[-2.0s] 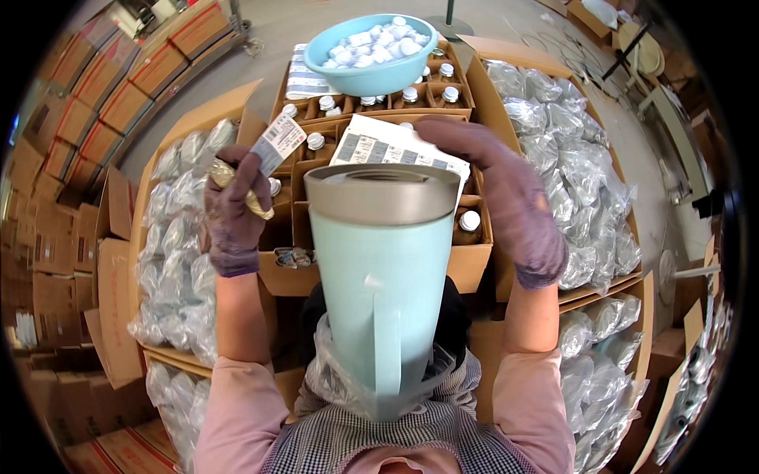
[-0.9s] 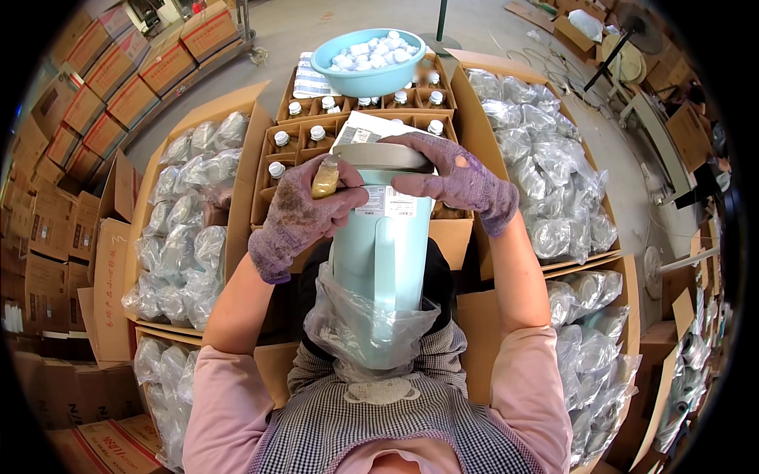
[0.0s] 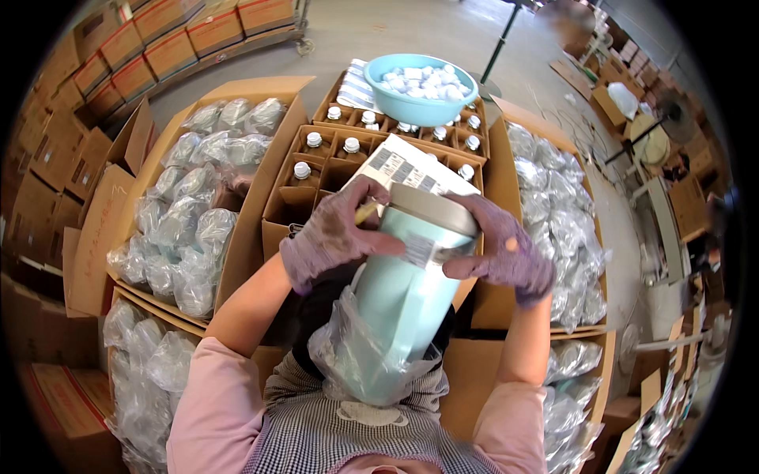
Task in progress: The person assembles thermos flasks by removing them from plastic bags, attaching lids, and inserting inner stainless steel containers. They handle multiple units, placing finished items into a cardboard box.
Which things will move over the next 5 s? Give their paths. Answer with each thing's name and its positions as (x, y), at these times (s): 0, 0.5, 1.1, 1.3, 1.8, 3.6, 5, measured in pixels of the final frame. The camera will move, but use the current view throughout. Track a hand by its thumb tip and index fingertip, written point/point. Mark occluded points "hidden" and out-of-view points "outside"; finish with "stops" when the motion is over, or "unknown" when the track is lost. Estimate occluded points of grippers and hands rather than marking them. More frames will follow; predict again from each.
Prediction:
light blue thermos body: (397, 299) (412, 273) (410, 297) (408, 305) (407, 331) (406, 306) (403, 291)
gray threaded thermos lid: (432, 210) (444, 203) (436, 204) (430, 210) (431, 222) (439, 227) (432, 192)
clear plastic bag: (368, 361) (369, 340) (374, 352) (377, 359) (365, 376) (375, 362) (375, 367)
small gold utility knife: (366, 212) hidden hidden hidden hidden (337, 152) (337, 152)
left hand: (390, 242)/(378, 198) (352, 152)/(338, 148) (416, 249)/(411, 190) (388, 244)/(386, 207) (421, 323)/(428, 278) (385, 212)/(410, 204) (363, 181)/(392, 142)
right hand: (447, 271)/(446, 202) (430, 247)/(465, 212) (457, 211)/(452, 197) (449, 222)/(445, 209) (437, 220)/(436, 200) (458, 191)/(447, 196) (492, 171)/(439, 140)

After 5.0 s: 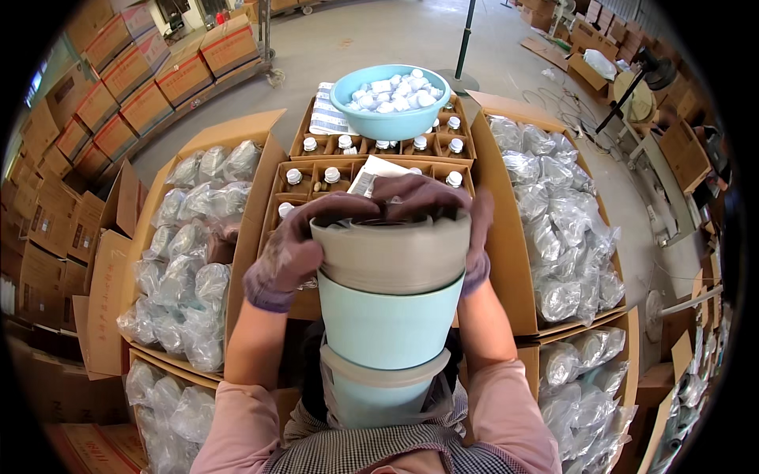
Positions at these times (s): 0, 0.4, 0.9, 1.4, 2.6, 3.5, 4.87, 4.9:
light blue thermos body: (385, 344) (380, 328) (380, 328) (380, 328) (380, 328) (398, 312) (397, 359) (397, 360)
gray threaded thermos lid: (390, 245) (366, 167) (394, 187) (403, 196) (404, 203) stops
shiny silver inner flask: (286, 212) (286, 212) (286, 212) (286, 212) (349, 145) (416, 235) (413, 297) (412, 298)
left hand: (316, 245)/(353, 181) (345, 191)/(363, 169) (402, 222)/(392, 174) (408, 242)/(388, 185) (236, 148)/(237, 146) (392, 208)/(372, 198) (399, 313)/(410, 272) (398, 314)/(409, 276)
right hand: (467, 192)/(405, 166) (390, 185)/(412, 142) (395, 199)/(407, 163) (392, 197)/(399, 168) (488, 135)/(448, 123) (435, 258)/(411, 199) (430, 347)/(423, 275) (427, 350)/(422, 280)

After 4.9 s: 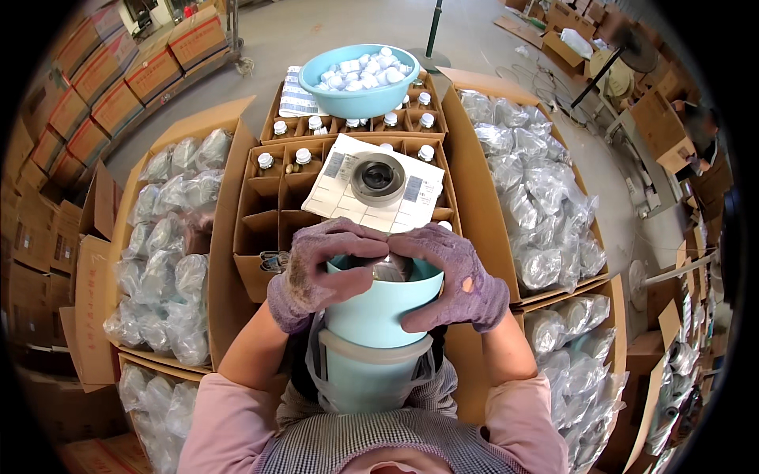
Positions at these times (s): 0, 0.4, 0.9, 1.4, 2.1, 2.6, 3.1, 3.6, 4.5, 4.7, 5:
light blue thermos body: (377, 332) (379, 333) (376, 326) (377, 321) (377, 321) (378, 330) (378, 338) (380, 338) (386, 362) (383, 366) (383, 373)
gray threaded thermos lid: (377, 179) (377, 179) (368, 166) (385, 107) (398, 201) (392, 236) (395, 247) (399, 244) (413, 276) (398, 285) (408, 279)
shiny silver inner flask: (388, 268) (385, 278) (376, 275) (379, 247) stops
left hand: (373, 282)/(383, 246) (368, 283)/(379, 259) (337, 249)/(373, 255) (314, 113)/(323, 107) (354, 223)/(368, 182) (352, 251)/(375, 211) (389, 275)/(399, 228) (383, 241)/(391, 219) (400, 296)/(405, 261) (373, 285)/(403, 257) (416, 304)/(432, 262)
right hand: (408, 321)/(397, 249) (415, 308)/(397, 256) (363, 175)/(370, 143) (395, 124)/(417, 78) (477, 180)/(450, 196) (431, 200)/(415, 169) (421, 203)/(377, 201) (434, 191)/(377, 203) (440, 230)/(390, 225) (444, 259)/(413, 236) (440, 211)/(373, 215)

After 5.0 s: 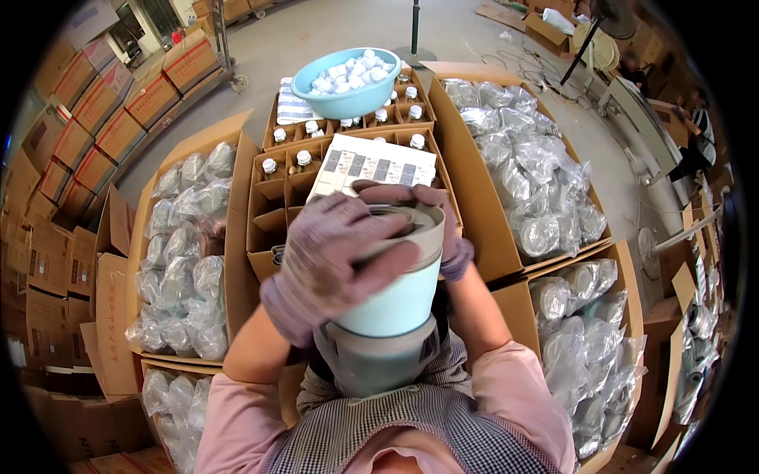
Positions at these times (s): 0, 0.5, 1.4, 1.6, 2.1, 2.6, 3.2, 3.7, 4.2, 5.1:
light blue thermos body: (383, 326) (389, 329) (384, 320) (386, 317) (373, 303) (373, 303) (373, 303) (378, 299) (377, 311) (382, 288)
gray threaded thermos lid: (394, 233) (417, 238) (388, 241) (383, 229) (338, 78) (395, 71) (388, 104) (277, 124) (289, 155) (376, 198)
shiny silver inner flask: (371, 216) (371, 216) (371, 216) (371, 216) (371, 216) (371, 216) (371, 216) (369, 218) (363, 237) hidden
left hand: (402, 252)/(411, 213) (421, 250)/(415, 202) (370, 231)/(380, 215) (354, 226)/(368, 210) (315, 119)/(312, 92) (390, 156)/(371, 59) (405, 189)/(416, 125) (255, 176)/(253, 136) (256, 222)/(257, 162) (360, 213)/(369, 171)
right hand: (420, 178)/(363, 189) (426, 193)/(383, 199) (415, 222)/(396, 203) (421, 194)/(398, 185) (338, 137)/(365, 44) (369, 96)/(372, 51) (394, 114)/(371, 64) (377, 238)/(348, 189) (368, 271)/(356, 229) (436, 138)/(379, 155)

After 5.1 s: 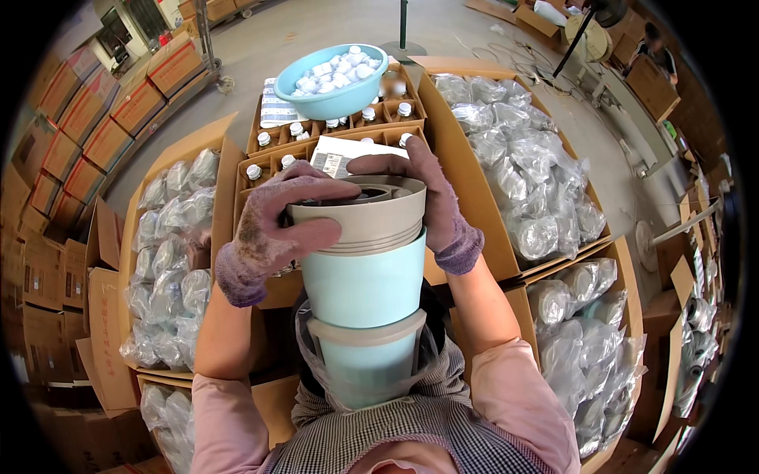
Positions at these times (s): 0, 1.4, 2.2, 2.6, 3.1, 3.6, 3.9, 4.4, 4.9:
light blue thermos body: (366, 320) (396, 353) (374, 310) (379, 313) (362, 329) (369, 323) (368, 319) (389, 403) (413, 353)
gray threaded thermos lid: (359, 214) (368, 263) (339, 218) (365, 222) (350, 237) (361, 228) (356, 235) (399, 364) (447, 272)
clear plastic bag: (368, 379) (393, 398) (384, 373) (377, 382) (375, 386) (377, 379) (376, 377) (383, 415) (393, 393)
left hand: (340, 236)/(349, 186) (360, 275)/(354, 240) (280, 217)/(299, 201) (308, 203)/(334, 205) (282, 217)/(340, 230) (297, 203)/(349, 202) (315, 247)/(337, 225) (373, 275)/(390, 264) (359, 303)/(364, 282)
right hand: (425, 144)/(363, 164) (363, 221)/(337, 206) (386, 169)/(354, 166) (410, 184)/(366, 192) (408, 209)/(373, 201) (417, 202)/(376, 180) (381, 236)/(363, 211) (414, 366)/(371, 327) (440, 271)/(454, 245)

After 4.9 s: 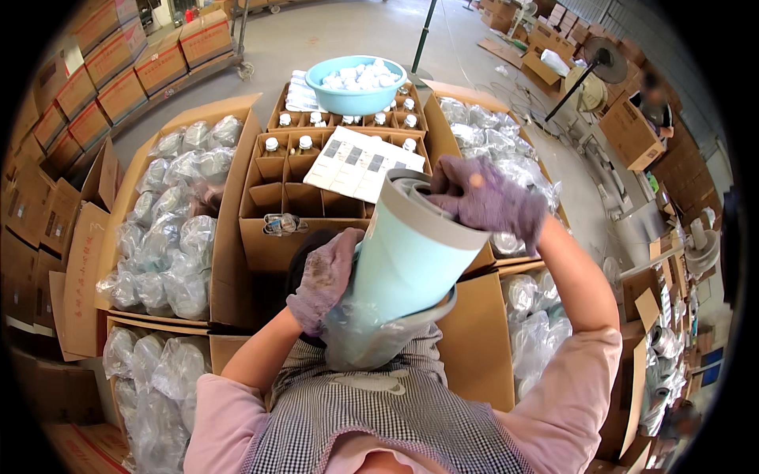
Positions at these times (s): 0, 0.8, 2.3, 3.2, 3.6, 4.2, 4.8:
light blue thermos body: (401, 275) (363, 265) (438, 277) (167, 227) (166, 213) (195, 194) (207, 209)
gray threaded thermos lid: (433, 210) (364, 171) (506, 270) (210, 160) hidden hidden hidden
clear plastic bag: (374, 332) (363, 248) (447, 281) (178, 218) (158, 217) (191, 190) (205, 207)
left hand: (354, 243)/(360, 231) (351, 104)/(353, 97) (386, 249)/(391, 225) (125, 241)/(113, 241) (156, 204)/(154, 202) (222, 221)/(222, 221) (239, 231)/(242, 226)
right hand: (428, 204)/(438, 193) (390, 204)/(402, 167) (489, 320)/(494, 306) (321, 229)/(314, 212) (325, 221)/(318, 216) (311, 240)/(305, 235) (292, 250)/(287, 244)

